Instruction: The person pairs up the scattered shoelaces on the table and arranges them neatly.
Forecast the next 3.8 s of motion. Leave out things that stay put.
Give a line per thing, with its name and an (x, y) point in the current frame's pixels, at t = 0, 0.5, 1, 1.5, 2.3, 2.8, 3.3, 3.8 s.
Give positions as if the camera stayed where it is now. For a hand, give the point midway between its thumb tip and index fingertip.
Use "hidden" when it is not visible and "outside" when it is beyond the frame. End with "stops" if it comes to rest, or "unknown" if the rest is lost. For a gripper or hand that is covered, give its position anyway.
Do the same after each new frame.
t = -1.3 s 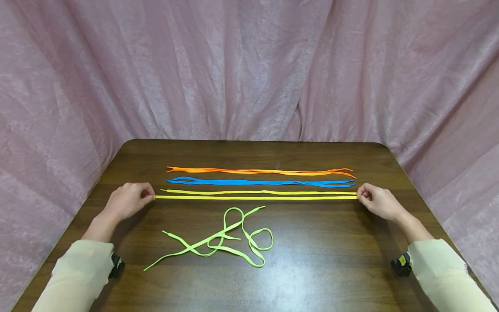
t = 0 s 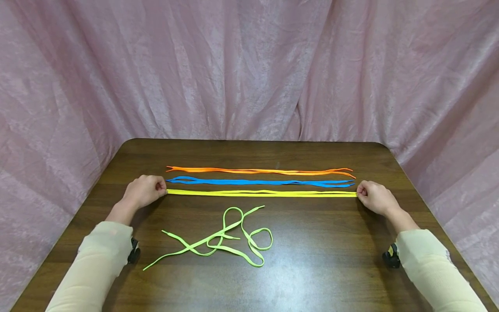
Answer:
left hand: (163, 191) (165, 192) (166, 191) (163, 191) (193, 197) (210, 208) (221, 222) (227, 236)
right hand: (357, 194) (356, 195) (356, 194) (338, 188) (286, 197) (257, 209) (248, 213) (253, 211)

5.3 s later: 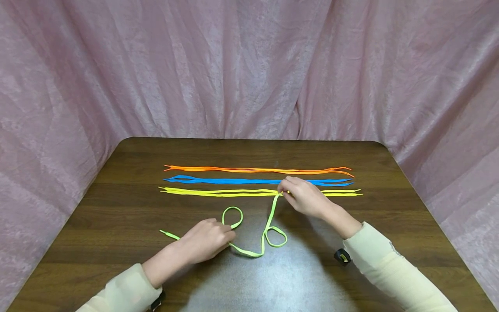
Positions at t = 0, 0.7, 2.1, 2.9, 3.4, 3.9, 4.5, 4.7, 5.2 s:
light green shoelace: (264, 241) (261, 226) (254, 199) (256, 203) (258, 205) stops
left hand: (225, 241) (208, 225) (159, 194) (154, 202) (153, 207) (154, 207) (155, 206) (156, 205) (162, 212)
right hand: (279, 192) (306, 195) (343, 199) (352, 202) (357, 205) (359, 206) (355, 205) (352, 204) (328, 201)

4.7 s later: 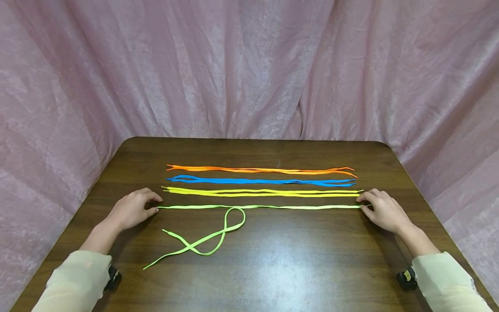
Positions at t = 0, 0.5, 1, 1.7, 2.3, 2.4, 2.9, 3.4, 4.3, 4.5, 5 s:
light green shoelace: (239, 208) (239, 208) (239, 208) (238, 208) (235, 207) (235, 208) (238, 212) (254, 215) (261, 211) stops
left hand: (158, 205) (165, 212) (174, 227) (173, 232) (171, 224) (170, 223) (167, 221) (158, 219) (156, 217) stops
right hand: (355, 204) (330, 202) (300, 208) (267, 212) (238, 223) (236, 224) (244, 222) (257, 214) (281, 211) (289, 209) (313, 206)

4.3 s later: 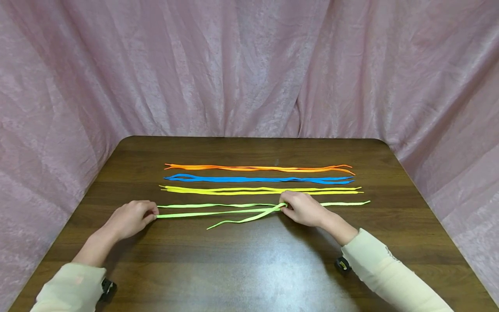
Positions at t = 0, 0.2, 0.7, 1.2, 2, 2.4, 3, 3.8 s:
left hand: (154, 217) (155, 216) (153, 215) (151, 213) (154, 212) (156, 209) stops
right hand: (279, 209) (287, 207) (311, 204) (339, 205) (360, 210) (362, 208) (359, 206) (358, 206)

